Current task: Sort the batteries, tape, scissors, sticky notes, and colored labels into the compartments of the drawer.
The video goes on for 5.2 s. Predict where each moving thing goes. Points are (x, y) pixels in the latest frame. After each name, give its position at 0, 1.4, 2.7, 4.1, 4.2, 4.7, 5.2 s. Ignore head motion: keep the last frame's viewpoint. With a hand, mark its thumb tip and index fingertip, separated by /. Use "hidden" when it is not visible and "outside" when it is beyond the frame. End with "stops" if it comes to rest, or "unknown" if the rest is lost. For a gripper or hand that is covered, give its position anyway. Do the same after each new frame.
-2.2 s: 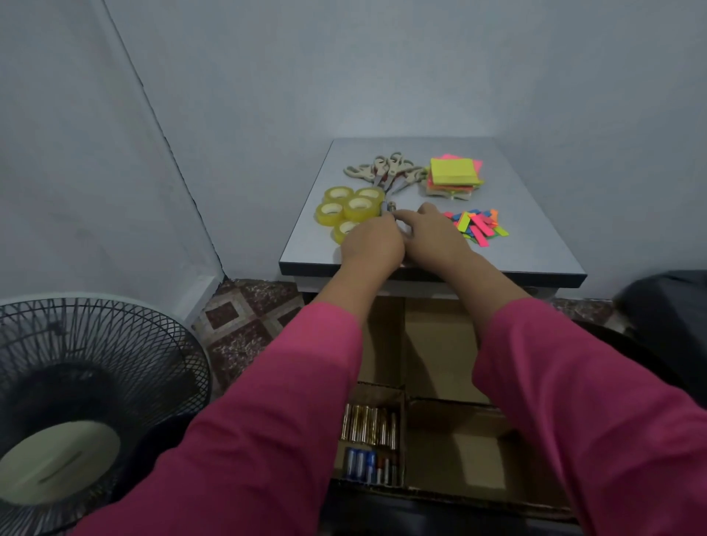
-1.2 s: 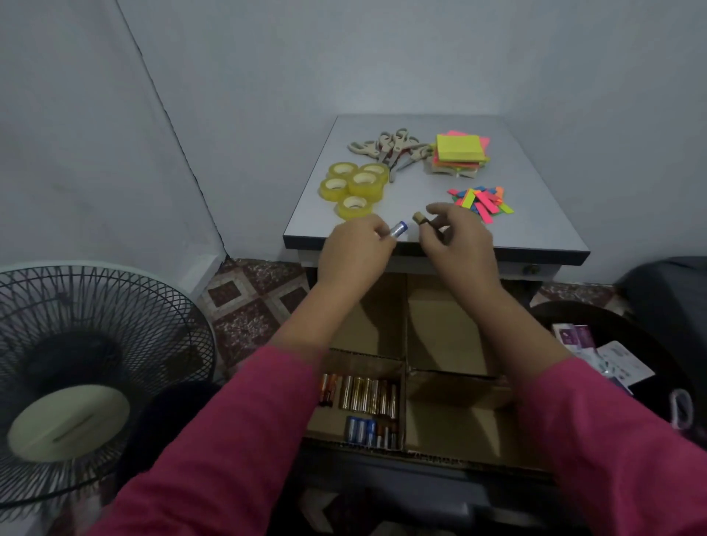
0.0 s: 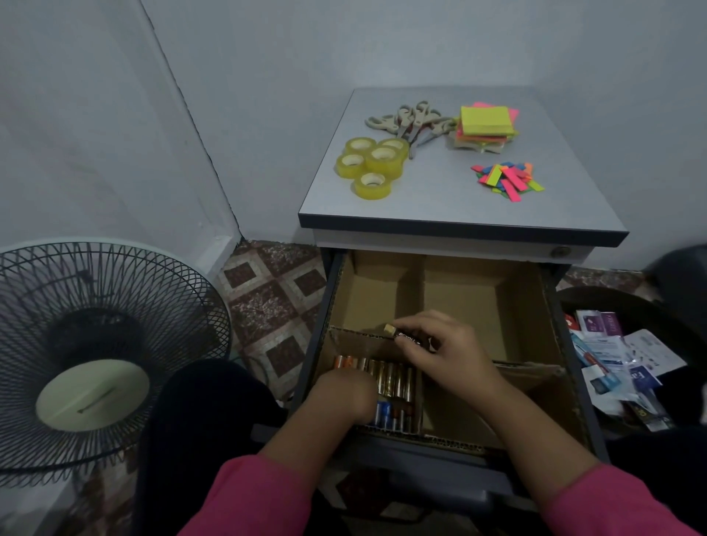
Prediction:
black and gold battery: (404, 335) hidden (351, 377) stops
left hand: (358, 400)/(356, 399) (335, 289)/(345, 305) (357, 310)/(358, 325) (361, 387)/(401, 378) (363, 384)/(394, 387) (372, 397)/(406, 400) (365, 387)/(400, 390)
right hand: (398, 342)/(390, 321) (357, 380)/(343, 378) (403, 354)/(397, 327) (425, 320)/(419, 309) (420, 323)/(414, 315) (413, 327)/(408, 321) (413, 326)/(408, 323)

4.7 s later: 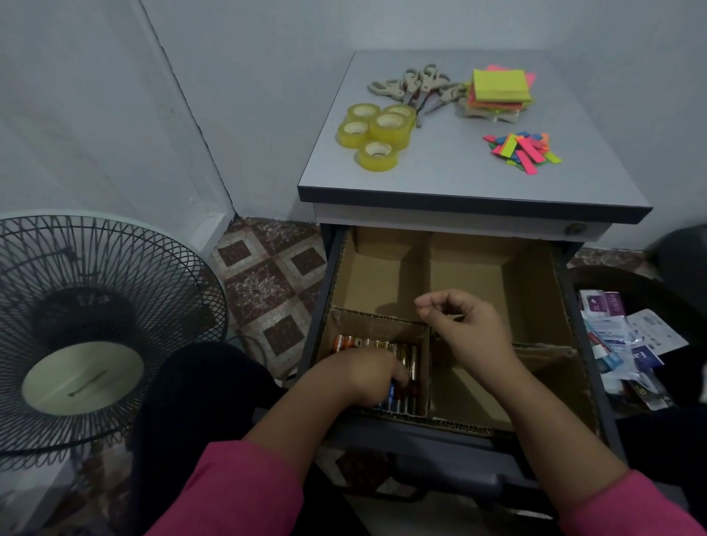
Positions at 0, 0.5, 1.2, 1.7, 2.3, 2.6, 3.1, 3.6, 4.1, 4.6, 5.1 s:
yellow tape roll: (378, 155) (378, 155) (378, 155) (378, 155) (378, 155) (378, 155) (378, 155) (378, 155) (383, 156) (393, 167) (399, 262)
yellow tape roll: (390, 125) (390, 125) (390, 125) (390, 125) (390, 125) (390, 125) (390, 125) (390, 125) (389, 123) (378, 124) (369, 259)
left hand: (375, 379)/(410, 381) (368, 369)/(403, 371) (360, 368)/(370, 371) (352, 373)/(353, 370) (350, 375)/(354, 367) (355, 380)/(358, 372) (367, 378)/(372, 376) (338, 149)/(349, 137) (376, 127)/(386, 121) (363, 142)/(372, 128) (362, 276)/(369, 268)
right hand: (420, 307)/(415, 302) (421, 307)/(415, 303) (421, 307)/(414, 303) (420, 309)/(414, 305) (412, 331)/(393, 314) (412, 337)/(392, 320) (408, 327)/(395, 319) (395, 166)/(392, 137) (389, 164)/(384, 150) (397, 192)/(402, 178) (401, 270)/(402, 256)

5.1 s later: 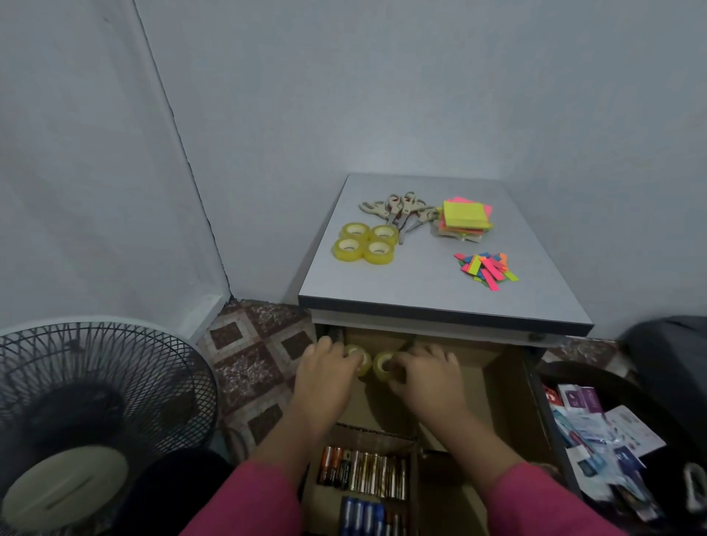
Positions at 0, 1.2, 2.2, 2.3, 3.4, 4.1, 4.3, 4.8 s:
yellow tape roll: (348, 249) (348, 249) (356, 275) (357, 285) (357, 396) (351, 395) stops
yellow tape roll: (379, 252) (379, 252) (382, 276) (384, 286) (381, 398) stops
left hand: (352, 376)/(359, 368) (356, 367)/(358, 370) (356, 281)/(346, 273) (357, 293)/(349, 285) (345, 383)/(343, 383) (362, 331)/(363, 326) (343, 267)/(338, 244) (357, 244)/(352, 229)
right hand: (388, 372)/(389, 357) (392, 369)/(389, 359) (383, 286)/(390, 272) (383, 295)/(392, 284) (389, 384)/(395, 385) (389, 341)/(389, 336) (398, 284)/(395, 272) (373, 263)/(386, 231)

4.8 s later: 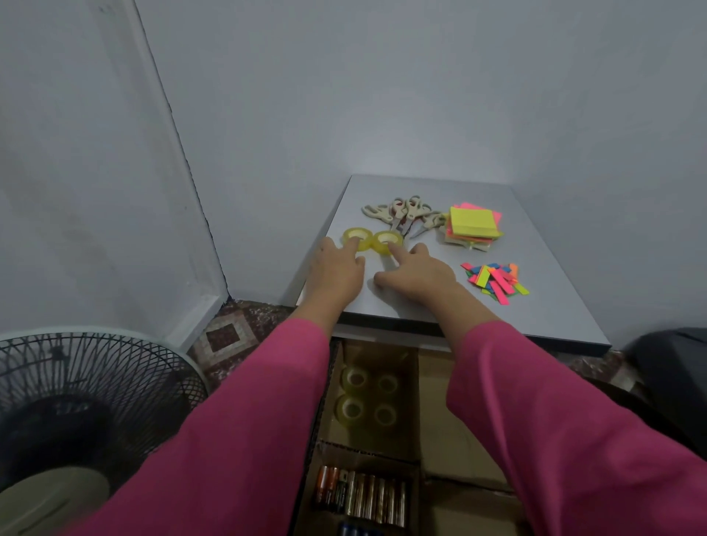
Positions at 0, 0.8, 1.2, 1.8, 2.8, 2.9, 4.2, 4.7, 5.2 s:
yellow tape roll: (357, 238) (351, 332) (355, 418) (350, 435) stops
yellow tape roll: (388, 241) (395, 339) (389, 429) (381, 440) stops
left hand: (359, 251)/(355, 235) (363, 346)/(351, 314) (349, 428)/(362, 394) (334, 412)/(361, 407) (339, 416)/(352, 400) (339, 412)/(349, 397) (388, 267)/(378, 244) (387, 233)/(390, 224) (389, 231)/(399, 217)
right hand: (376, 272)/(391, 238) (389, 353)/(392, 312) (393, 426)/(384, 394) (387, 425)/(378, 401) (388, 427)/(382, 405) (387, 427)/(380, 398) (396, 268)/(410, 240) (397, 237)/(405, 232) (396, 234)/(401, 224)

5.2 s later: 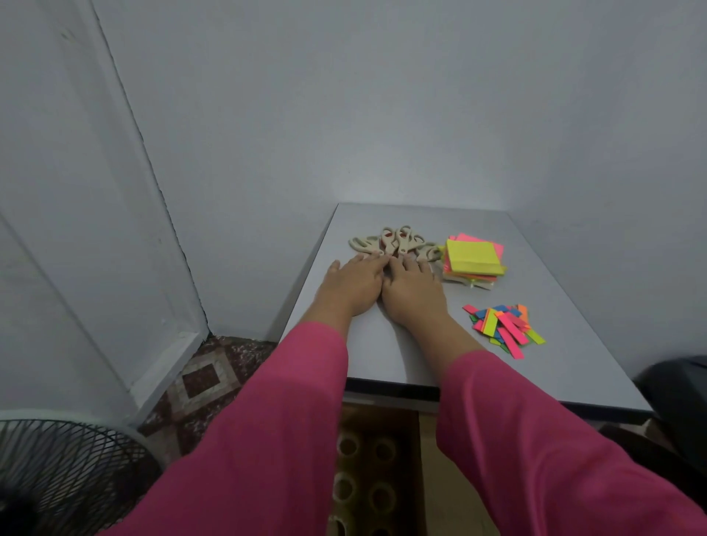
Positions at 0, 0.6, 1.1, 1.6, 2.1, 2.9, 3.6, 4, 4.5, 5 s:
beige-handled scissors: (389, 242) (385, 244) (382, 253) (382, 285) (398, 300) (400, 302) (414, 348) (457, 519) (448, 480) (442, 525)
beige-handled scissors: (405, 241) (404, 241) (402, 251) (406, 283) (427, 302) (425, 302) (491, 349) (522, 485) (511, 494) (496, 500)
beige-handled scissors: (368, 246) (365, 249) (358, 260) (355, 299) (366, 320) (379, 343) stops
beige-handled scissors: (428, 253) (427, 254) (421, 264) (428, 297) (446, 311) (442, 313) stops
red-handled scissors: hidden hidden (383, 251) (386, 327) (400, 355) (434, 383) stops
left hand: (379, 268)/(389, 252) (377, 270)/(388, 265) (371, 283)/(384, 283) (372, 324)/(387, 317) (378, 334)/(395, 326) (383, 323)/(384, 325) (402, 393)/(407, 399) outside outside/(458, 514) (455, 481)/(466, 459)
right hand: (387, 271)/(392, 258) (386, 275)/(388, 265) (388, 288)/(382, 274) (390, 332)/(383, 305) (413, 344)/(398, 322) (410, 308)/(425, 317) (473, 372)/(479, 383) (508, 499)/(513, 496) (502, 501)/(514, 529) (513, 515)/(510, 518)

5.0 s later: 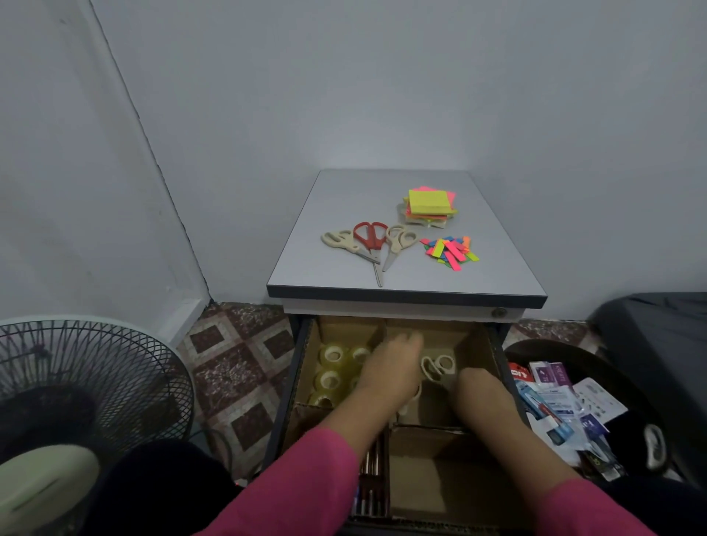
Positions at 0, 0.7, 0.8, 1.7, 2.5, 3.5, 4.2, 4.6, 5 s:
beige-handled scissors: (441, 372) (431, 405) (418, 405) stops
beige-handled scissors: (348, 243) (348, 243) (348, 243) (348, 243) (348, 243) (349, 235) (391, 337) (389, 344) (396, 352)
beige-handled scissors: (398, 242) (398, 242) (398, 242) (398, 242) (398, 242) (400, 238) (432, 339) (442, 368) (434, 373)
left hand: (410, 358)/(419, 345) (390, 344)/(398, 339) (390, 344)/(398, 340) (390, 347)/(399, 341) (380, 328)/(388, 323) (350, 243)/(345, 250) (394, 361)/(386, 368) (392, 360)/(384, 371) (400, 366)/(389, 376)
right hand: (456, 387)/(455, 391) (442, 381)/(434, 381) (442, 383)/(433, 383) (423, 407)/(423, 384) (429, 338)/(425, 334) (394, 238)/(410, 250) (434, 363)/(437, 353) (450, 378)/(452, 383) (443, 379)/(432, 369)

